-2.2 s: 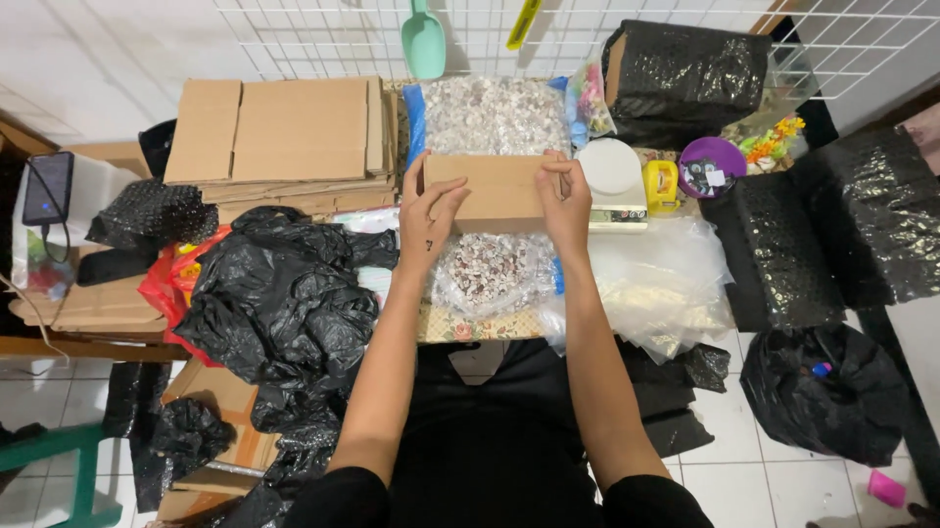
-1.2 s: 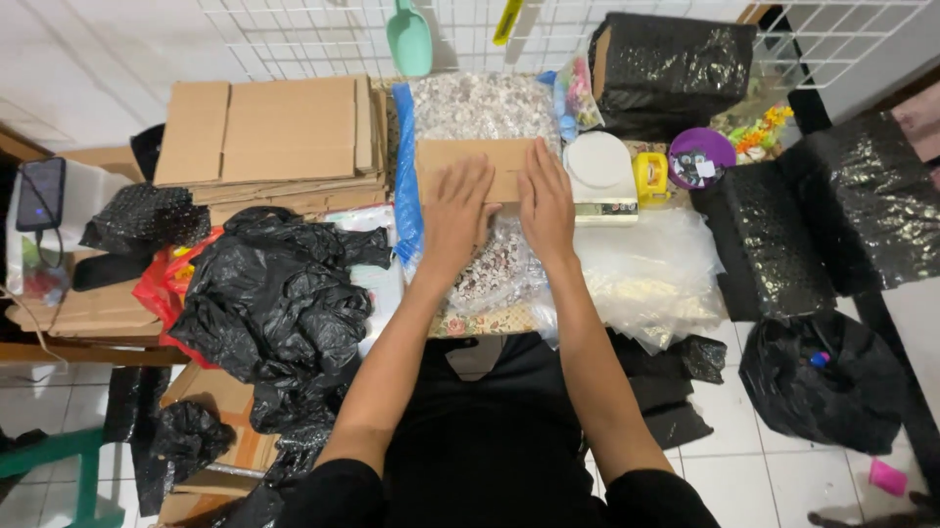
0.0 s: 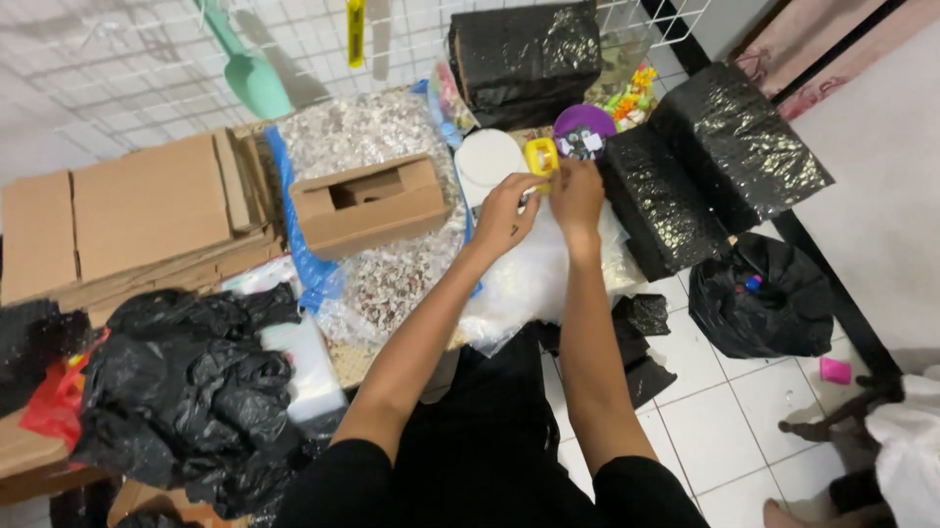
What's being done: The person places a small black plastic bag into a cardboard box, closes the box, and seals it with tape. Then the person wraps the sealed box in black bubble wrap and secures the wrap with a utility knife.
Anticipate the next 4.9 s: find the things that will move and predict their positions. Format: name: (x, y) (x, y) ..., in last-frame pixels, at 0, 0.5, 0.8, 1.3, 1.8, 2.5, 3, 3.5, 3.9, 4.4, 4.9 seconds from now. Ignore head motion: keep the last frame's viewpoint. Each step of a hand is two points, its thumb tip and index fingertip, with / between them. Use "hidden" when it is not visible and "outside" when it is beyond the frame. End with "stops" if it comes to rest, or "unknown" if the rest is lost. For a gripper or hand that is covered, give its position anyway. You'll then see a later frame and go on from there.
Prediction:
strip of clear tape: hidden hidden hidden hidden (560, 183) (557, 186) (554, 186) (472, 210) (382, 220) (361, 221) (370, 215)
left hand: (539, 191)/(546, 179) (546, 161)/(552, 153) (554, 158)/(561, 148) (562, 157)/(566, 148) (558, 159)/(563, 152) (554, 157)/(561, 152) (539, 183)/(545, 168) (471, 215)/(470, 206) (358, 225)/(367, 221) (349, 245)/(347, 225) (359, 210)/(354, 210)
right hand: (557, 172)/(558, 166) (554, 172)/(559, 175) (560, 170)/(562, 171) (562, 174)/(575, 171) (563, 176)/(574, 175) (557, 187)/(568, 177) (584, 178)/(589, 169) (486, 207)/(489, 170) (410, 225)/(409, 198) (381, 217)/(381, 218) (382, 220)/(386, 217)

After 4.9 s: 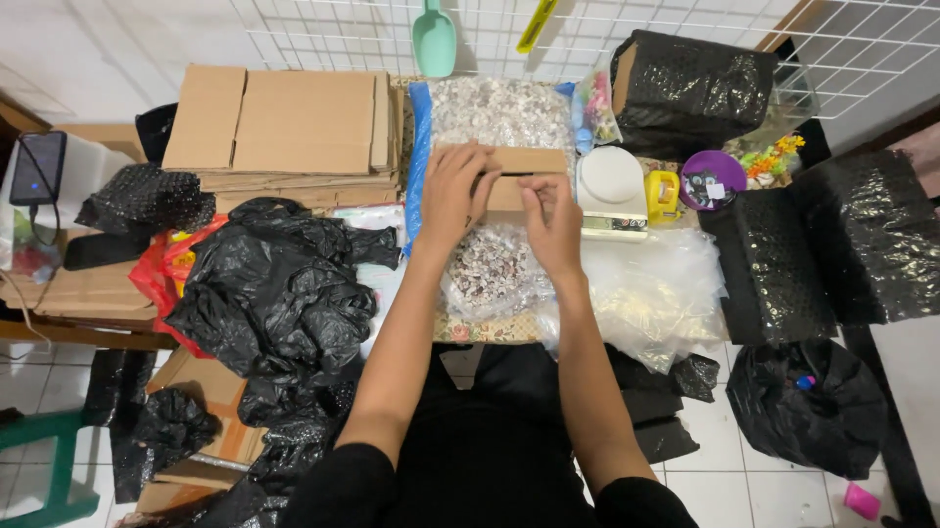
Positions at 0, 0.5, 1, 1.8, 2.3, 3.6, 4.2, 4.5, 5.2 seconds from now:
strip of clear tape: (517, 179) (504, 165) (508, 160) (503, 156) (496, 153) (494, 161) (499, 156) hidden hidden
left hand: (503, 172)/(498, 171) (496, 167)/(489, 169) (510, 158)/(506, 163) (490, 157)/(499, 144) (499, 156)/(494, 163) (486, 146)/(487, 147) (483, 145)/(486, 145) (483, 146)/(486, 145) (382, 199)/(398, 193)
right hand: (526, 186)/(530, 186) (515, 155)/(513, 162) (517, 156)/(518, 160) (510, 165)/(510, 171) (502, 161)/(501, 154) (503, 172)/(512, 172) (506, 172)/(507, 150) (495, 176)/(507, 154) (455, 228)/(454, 225)

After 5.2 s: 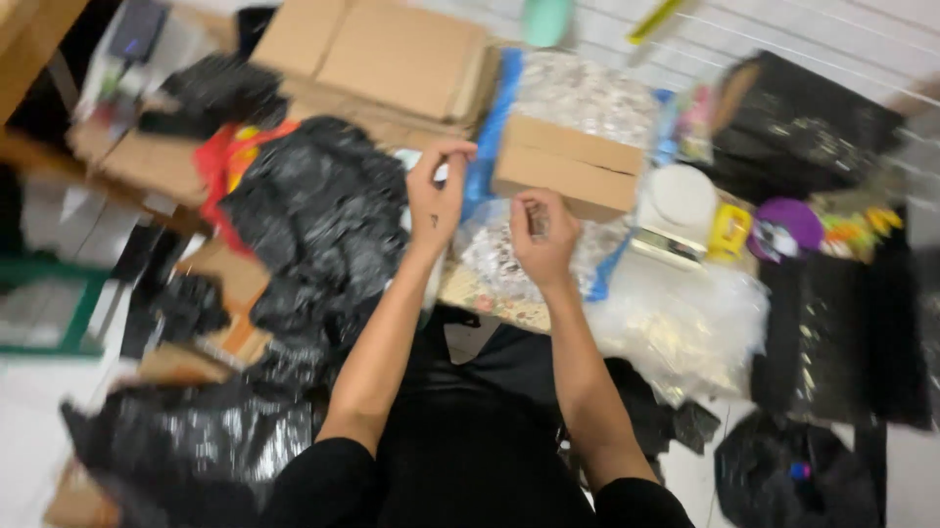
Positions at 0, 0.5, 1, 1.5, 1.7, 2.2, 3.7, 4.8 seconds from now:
long black bubble wrap strip: hidden (272, 339) (272, 339) (272, 339) (249, 365) (197, 359) (189, 365) (173, 405)
large black bubble wrap sheet: (198, 447) (198, 447) (198, 447) (198, 447) (198, 447) (198, 447) (141, 492) (137, 488)
left hand: (457, 148)/(476, 146) (245, 253)/(252, 237) (159, 337)/(161, 330) (253, 354)/(241, 347) (239, 355)/(237, 350) (142, 388)/(127, 381) (198, 413)/(172, 408) (196, 442)/(173, 448)
right hand: (518, 198)/(518, 195) (303, 260)/(300, 255) (173, 309)/(166, 305) (207, 354)/(195, 341) (216, 365)/(199, 349) (226, 353)/(216, 337) (214, 343)/(200, 328) (183, 412)/(169, 414)

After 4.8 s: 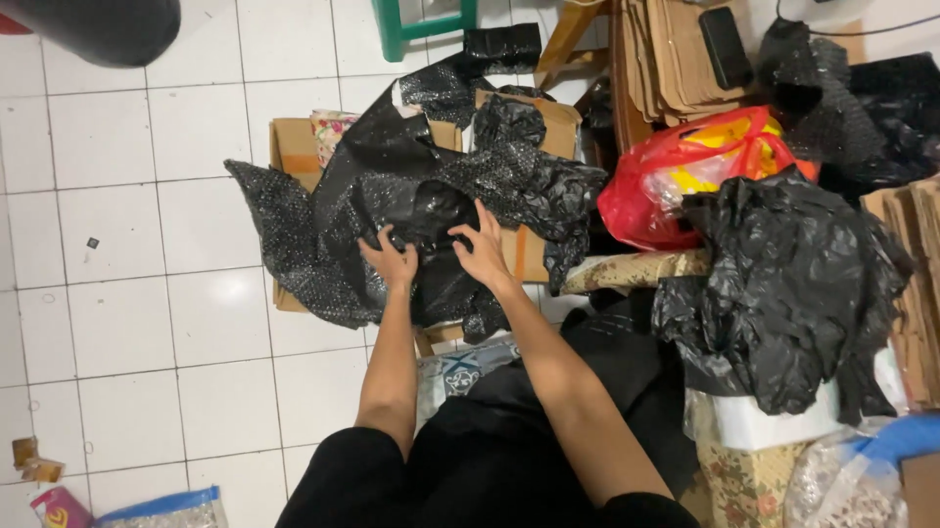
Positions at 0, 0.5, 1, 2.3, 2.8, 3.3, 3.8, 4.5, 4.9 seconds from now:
long black bubble wrap strip: (438, 213) (478, 185) (594, 176) outside outside outside outside outside outside
large black bubble wrap sheet: (352, 220) (696, 436) stops
left hand: (407, 243)/(393, 226) (476, 199)/(464, 190) (548, 213)/(553, 201) outside outside outside outside outside outside
right hand: (456, 244)/(448, 231) (487, 226)/(477, 215) (542, 200)/(598, 190) outside outside outside outside outside outside

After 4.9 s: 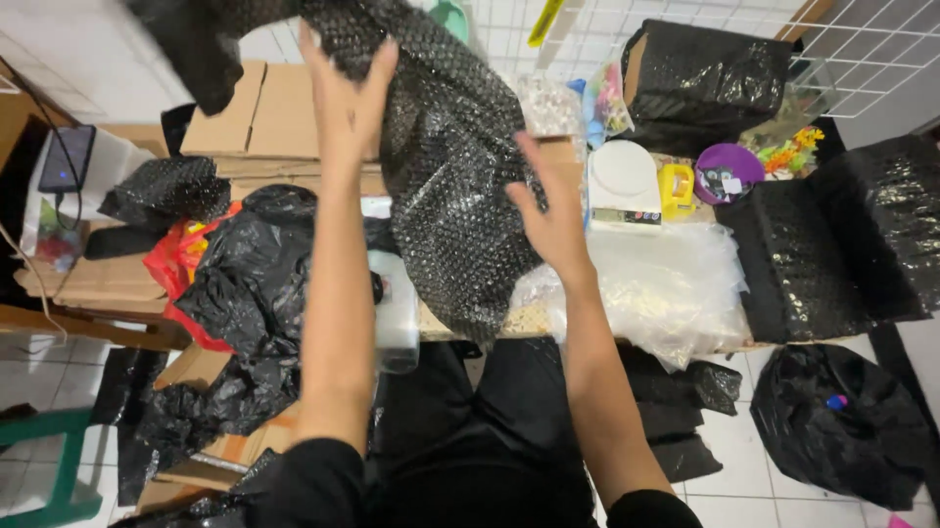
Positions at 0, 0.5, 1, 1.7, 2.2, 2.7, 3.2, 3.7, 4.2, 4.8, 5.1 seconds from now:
small brown cardboard box: (549, 164) (535, 165) (503, 165) (508, 167) (512, 169) (512, 170) (578, 148) (696, 139) (543, 165) (525, 165) (515, 168)
long black bubble wrap strip: (426, 117) (431, 113) (421, 125) (424, 128) (427, 131) (422, 130) (427, 126) (498, 122) (467, 95) (479, 99) (479, 102)
left hand: (387, 44)/(298, 28) (501, 166)/(489, 132) (418, 161)/(423, 138) (493, 176)/(499, 168) (489, 180)/(501, 169) (488, 185)/(496, 158) (457, 149)/(461, 119) (560, 174)/(557, 118) (523, 218)/(511, 166) (436, 154)/(456, 141) (484, 169)/(468, 123)
right hand: (518, 175)/(526, 134) (564, 131)/(561, 118) (547, 149)/(558, 138) (551, 147)/(565, 139) (554, 148)/(568, 139) (551, 146)/(568, 135) (630, 148)/(654, 138) (755, 181)/(785, 180) (611, 154)/(628, 151) (580, 137)/(589, 123) (558, 135)/(572, 129)

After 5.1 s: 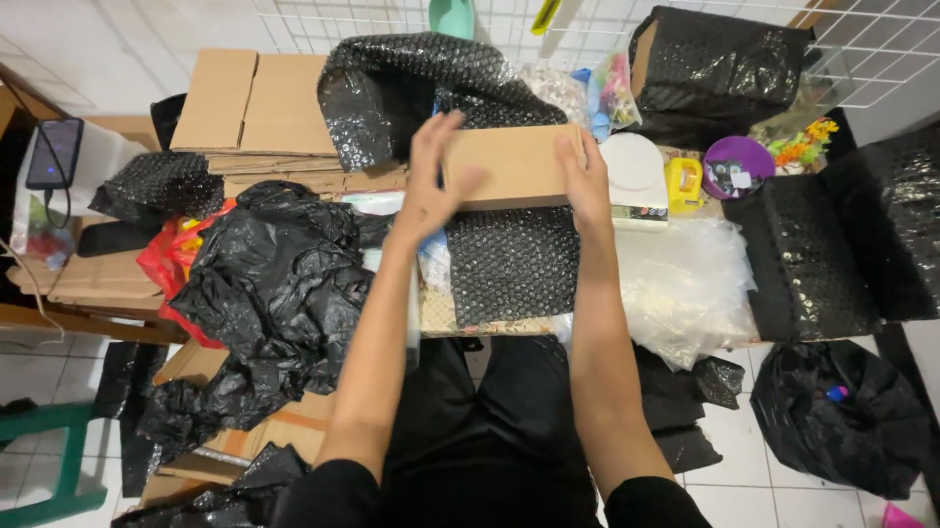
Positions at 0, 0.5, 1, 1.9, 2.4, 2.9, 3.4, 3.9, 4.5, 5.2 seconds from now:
small brown cardboard box: (514, 166) (514, 166) (529, 165) (518, 173) (486, 169) (506, 179) (504, 174) (513, 176) (500, 176) hidden
long black bubble wrap strip: (477, 95) (477, 95) (478, 98) (466, 101) (464, 102) (473, 112) (475, 113) (477, 112) (453, 94) (486, 172)
left hand: (481, 168)/(465, 118) (502, 204)/(499, 156) (516, 197)/(515, 158) (506, 206)/(505, 167) (500, 189)/(494, 165) (478, 174)/(469, 163) (446, 151)/(440, 135) (543, 209)/(519, 138) (526, 210)/(511, 147) (512, 194)/(480, 149)
right hand: (559, 131)/(574, 124) (568, 146)/(606, 135) (530, 319)/(518, 273) (544, 250)/(524, 232) (504, 136)/(512, 130) (518, 143)/(536, 140) (519, 143)/(539, 140) (536, 132)/(539, 126) (493, 88)/(498, 47) (599, 163)/(614, 108)

